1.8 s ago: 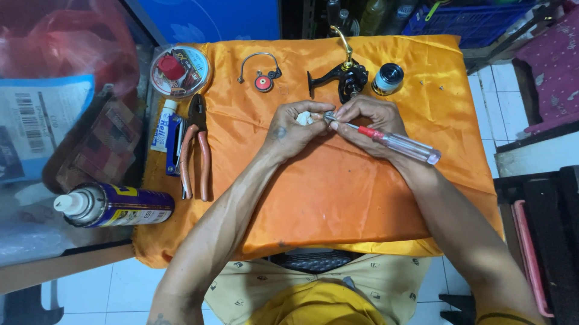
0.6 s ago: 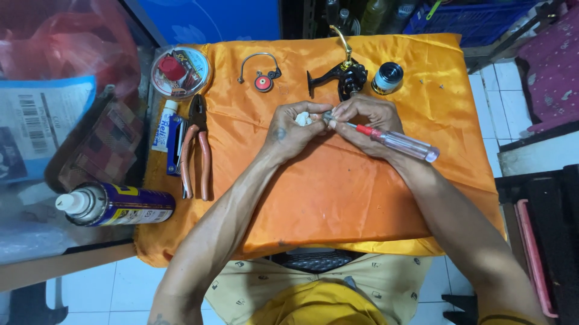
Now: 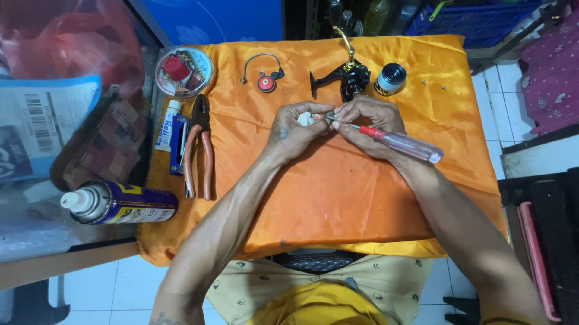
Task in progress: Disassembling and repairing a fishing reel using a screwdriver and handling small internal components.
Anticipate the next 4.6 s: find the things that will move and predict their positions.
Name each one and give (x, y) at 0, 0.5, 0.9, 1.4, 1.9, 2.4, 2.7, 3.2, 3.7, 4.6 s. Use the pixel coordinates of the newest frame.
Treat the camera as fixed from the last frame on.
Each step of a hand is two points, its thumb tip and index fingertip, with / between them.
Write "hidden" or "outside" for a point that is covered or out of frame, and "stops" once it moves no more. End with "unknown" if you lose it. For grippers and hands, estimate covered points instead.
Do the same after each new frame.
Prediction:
screwdriver with clear and red handle: (387, 137) (388, 136) (387, 136) (385, 135) (388, 134) (391, 126) stops

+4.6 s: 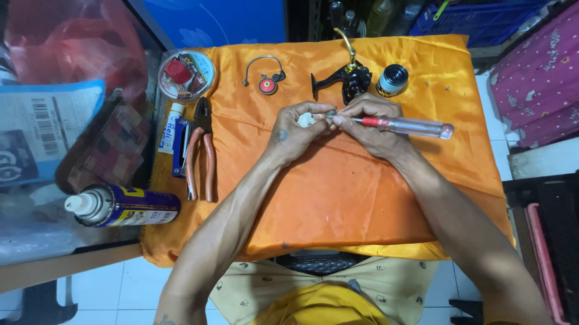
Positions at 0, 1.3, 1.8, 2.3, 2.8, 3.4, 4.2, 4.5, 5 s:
left hand: (330, 124)/(332, 109) (329, 123)/(331, 108) (329, 122)/(331, 107) (325, 113)/(330, 105) (330, 120)/(332, 103) (326, 113)/(330, 99) (329, 120)/(332, 105) stops

